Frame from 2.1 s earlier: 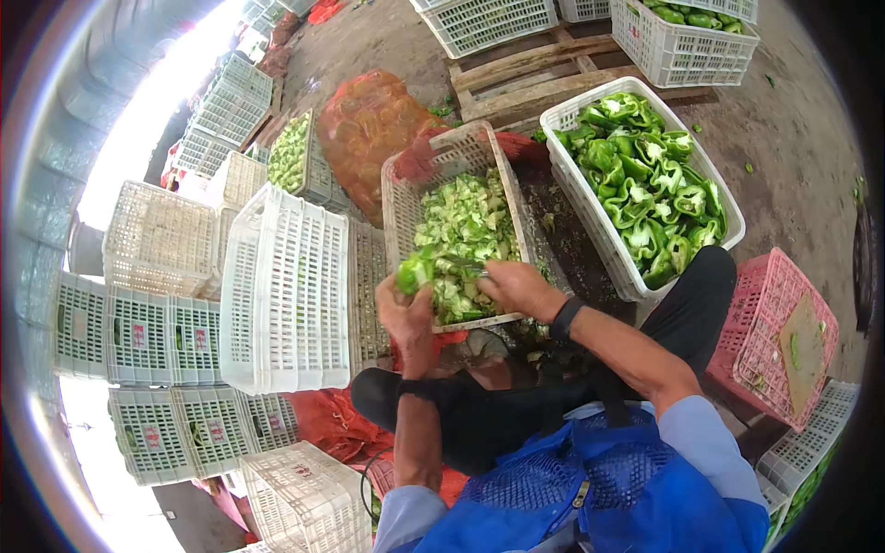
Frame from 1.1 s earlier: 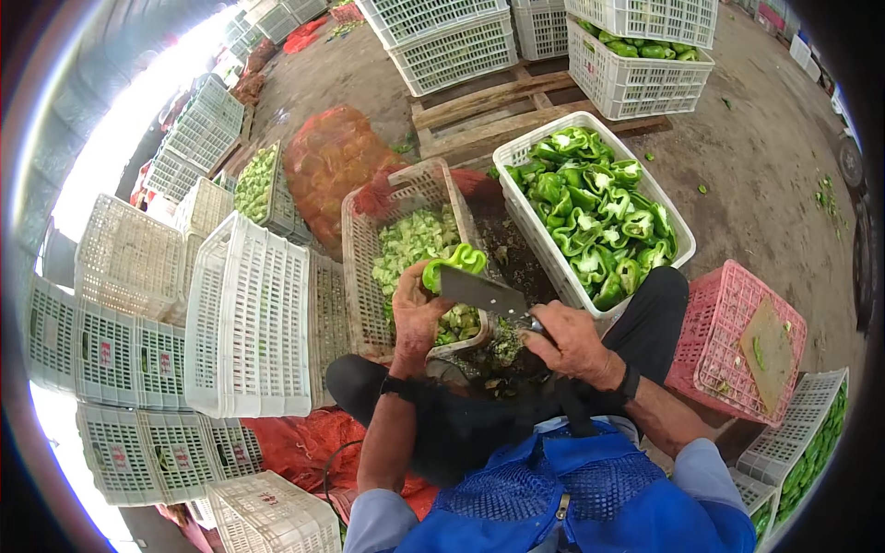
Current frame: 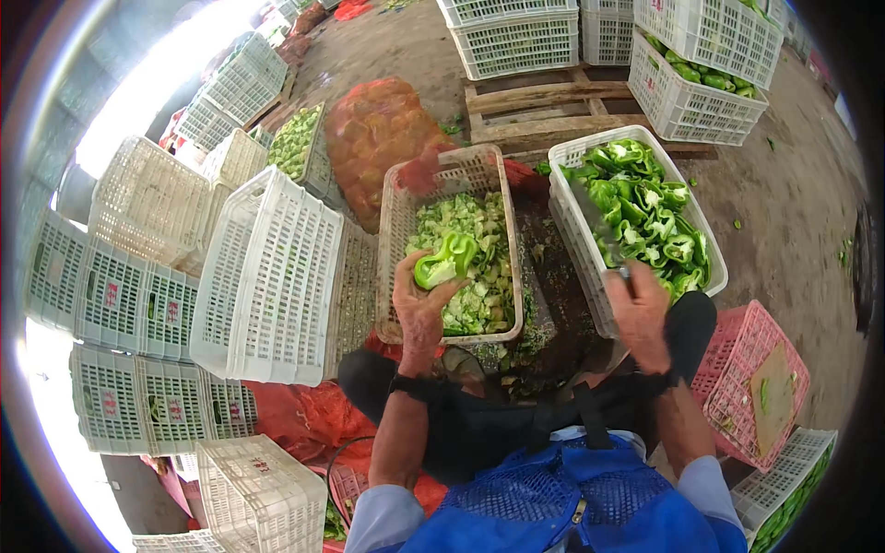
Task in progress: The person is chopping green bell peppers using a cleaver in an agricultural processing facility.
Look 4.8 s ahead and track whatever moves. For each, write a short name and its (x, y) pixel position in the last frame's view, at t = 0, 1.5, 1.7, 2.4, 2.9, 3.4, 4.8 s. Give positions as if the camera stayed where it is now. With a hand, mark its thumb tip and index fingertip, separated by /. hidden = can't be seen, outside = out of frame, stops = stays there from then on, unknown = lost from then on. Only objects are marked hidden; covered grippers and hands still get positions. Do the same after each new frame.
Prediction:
cleaver with wooden handle: (602, 232) (756, 371) stops
green bell pepper piece: (444, 261) (526, 284) (517, 290) (496, 291) (482, 287) (499, 294) (495, 307)
left hand: (458, 281)/(432, 253) (528, 287)/(521, 262) (536, 292)/(523, 280) (471, 267)/(502, 263) (458, 257)/(500, 269) (482, 265)/(512, 277) (494, 277)/(503, 279)
right hand: (620, 277)/(627, 267) (528, 314)/(531, 291) (518, 320)/(528, 295) (551, 277)/(537, 267) (496, 295)/(492, 275) (518, 288)/(514, 279) (501, 305)/(503, 298)

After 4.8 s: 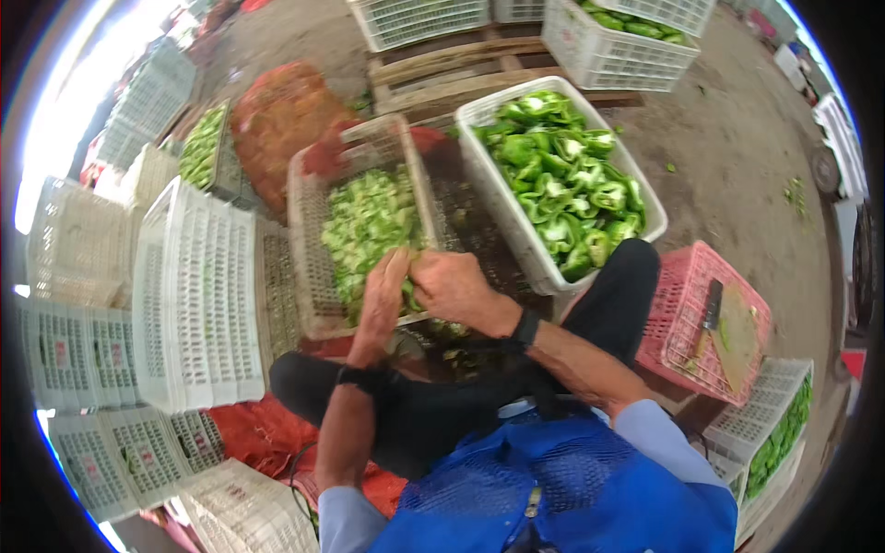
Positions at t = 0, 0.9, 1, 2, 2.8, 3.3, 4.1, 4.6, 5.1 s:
green bell pepper piece: (409, 288) (421, 311) (421, 311) (439, 315) (453, 294) (452, 319) (383, 297) (421, 316) (160, 332)
green bell pepper piece: hidden hidden hidden hidden (493, 228) (454, 254) (379, 246) (418, 247) (117, 303)
left hand: (401, 257)/(414, 256) (429, 269)/(424, 262) (430, 271)/(425, 263) (450, 273)/(446, 269) (473, 238)/(460, 218) (457, 263)/(441, 246) (360, 248)/(374, 245) (416, 260)/(405, 242) (151, 307)/(124, 306)
right hand: (416, 284)/(417, 276) (576, 180)/(588, 184) (576, 179)/(588, 184) (590, 166)/(591, 177) (514, 222)/(507, 215) (456, 262)/(461, 253) (468, 222)/(451, 207) (429, 249)/(430, 239) (520, 197)/(525, 196)

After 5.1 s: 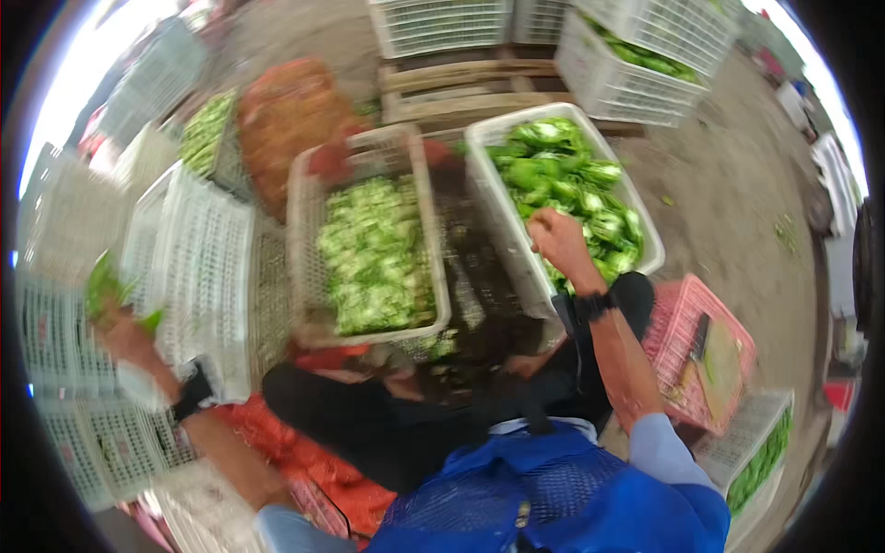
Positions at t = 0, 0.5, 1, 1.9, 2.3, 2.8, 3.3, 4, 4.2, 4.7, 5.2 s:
green bell pepper piece: hidden hidden (563, 196) (460, 259) (442, 265) (403, 258) (394, 252) (366, 252) (404, 231) (377, 249) hidden
left hand: (138, 295)/(111, 289) (289, 298)/(285, 277) (419, 274)/(417, 257) (451, 249)/(452, 240) (412, 243)/(427, 238) (375, 249)/(381, 241) (388, 256)/(395, 237) (318, 240)/(345, 227) (315, 241)/(334, 234) (308, 261)/(309, 248) (289, 259)/(284, 246)
right hand: (531, 225)/(534, 224) (572, 194)/(571, 196) (564, 209)/(564, 205) (455, 269)/(472, 244) (479, 242)/(465, 238) (454, 232)/(455, 218) (392, 276)/(393, 233) (393, 262)/(395, 218) (396, 270)/(395, 233) (383, 245)/(388, 256) (359, 200)/(356, 192)

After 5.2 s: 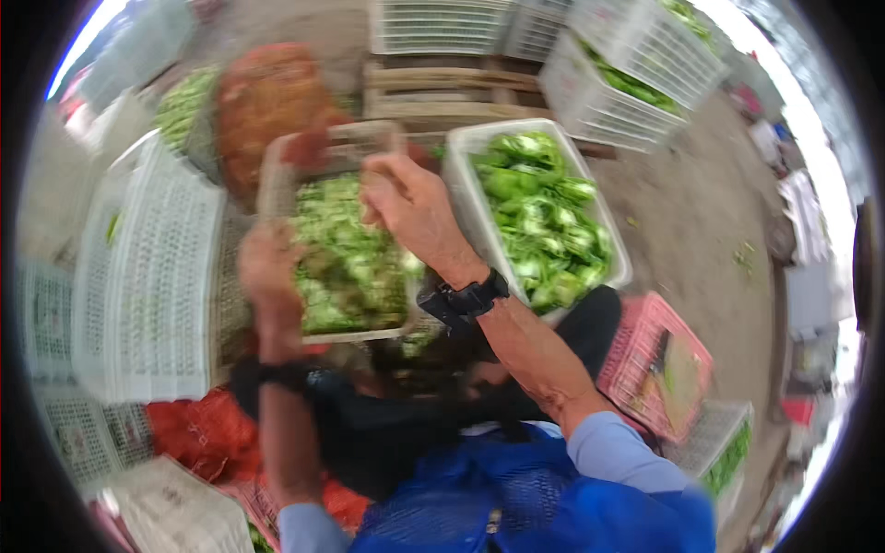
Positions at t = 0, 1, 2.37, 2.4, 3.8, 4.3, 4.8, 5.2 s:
cleaver with wooden handle: (658, 357) (658, 357) (658, 357) (673, 375) (432, 253) (505, 229) (595, 230) (602, 240)
green bell pepper piece: hidden hidden (445, 255) (450, 255) (401, 244) (380, 225) (400, 237) (450, 239)
left hand: (284, 239)/(279, 224) (432, 225)/(430, 222) (443, 252)/(440, 248) (446, 253)/(442, 249) (411, 256)/(399, 240) (382, 238)/(376, 203) (397, 244)/(396, 228) (453, 250)/(448, 223)
right hand: (374, 186)/(369, 177) (576, 227)/(578, 222) (664, 316)/(669, 318) (670, 332)/(674, 335) (457, 285)/(465, 281) (514, 253)/(527, 253) (604, 244)/(605, 241) (472, 266)/(470, 256)

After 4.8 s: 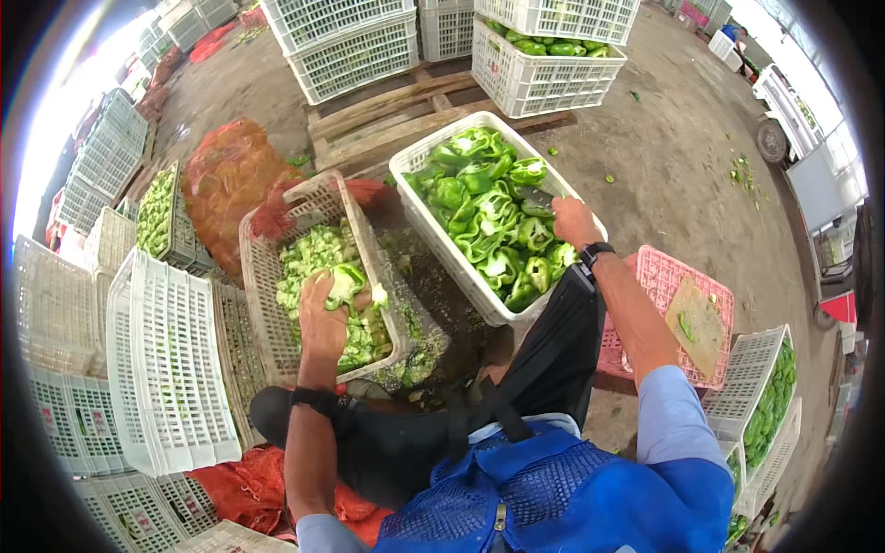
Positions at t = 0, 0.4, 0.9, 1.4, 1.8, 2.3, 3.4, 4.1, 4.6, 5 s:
green bell pepper piece: (344, 285) (384, 273) (392, 272) (395, 308) (399, 320) (397, 311) (383, 310) (337, 317) (349, 324) (355, 314)
left hand: (344, 292)/(338, 278) (389, 282)/(378, 259) (382, 275)/(381, 254) (399, 311)/(400, 283) (396, 313)/(402, 296) (393, 290)/(396, 278) (364, 285)/(368, 282) (306, 287)/(320, 288) (328, 292)/(337, 293) (329, 285)/(347, 288)
right hand: (558, 216)/(558, 212) (411, 291)/(410, 281) (413, 280)/(404, 283) (400, 315)/(406, 321) (400, 325)/(409, 314) (406, 309)/(413, 302) (397, 281)/(385, 277) (352, 303)/(349, 293) (349, 311)/(363, 310) (367, 307)/(371, 306)

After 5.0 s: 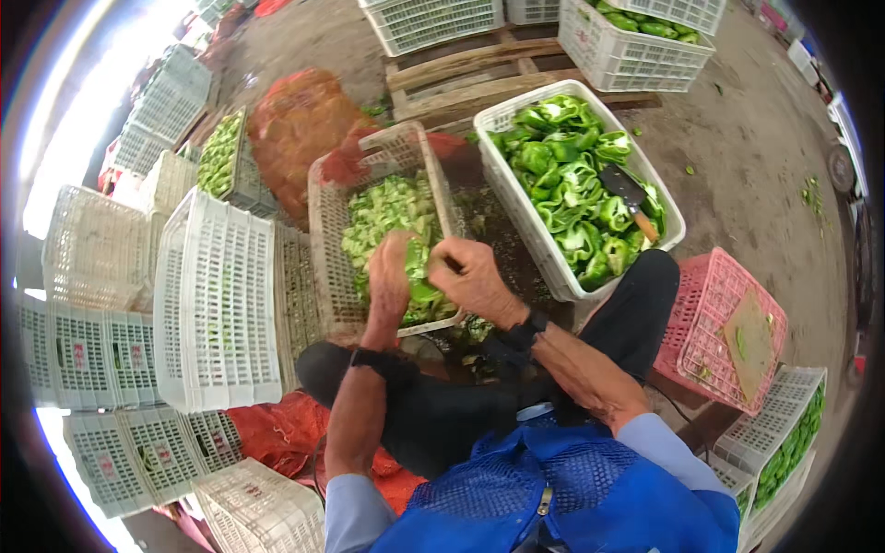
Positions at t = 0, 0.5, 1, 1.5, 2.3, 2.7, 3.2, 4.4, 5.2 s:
green bell pepper piece: (419, 270) (397, 239) (450, 272) (457, 303) hidden hidden (397, 326) (409, 305) hidden
green bell pepper piece: hidden hidden (616, 244) (492, 264) (479, 259) (463, 263) (431, 280) (408, 276) (142, 308)
left hand: (395, 237)/(413, 242) (409, 235)/(390, 234) (475, 237)/(468, 231) (491, 265)/(491, 266) (481, 274)/(463, 263) (456, 271)/(446, 268) (413, 283)/(414, 271) (384, 260)/(407, 260) (150, 302)/(138, 306)
right hand: (432, 264)/(437, 264) (543, 228)/(551, 228) (618, 236)/(622, 229) (496, 258)/(488, 236) (482, 264)/(486, 253) (478, 268)/(467, 250) (459, 278)/(436, 264) (409, 291)/(396, 263) (561, 170)/(569, 172)

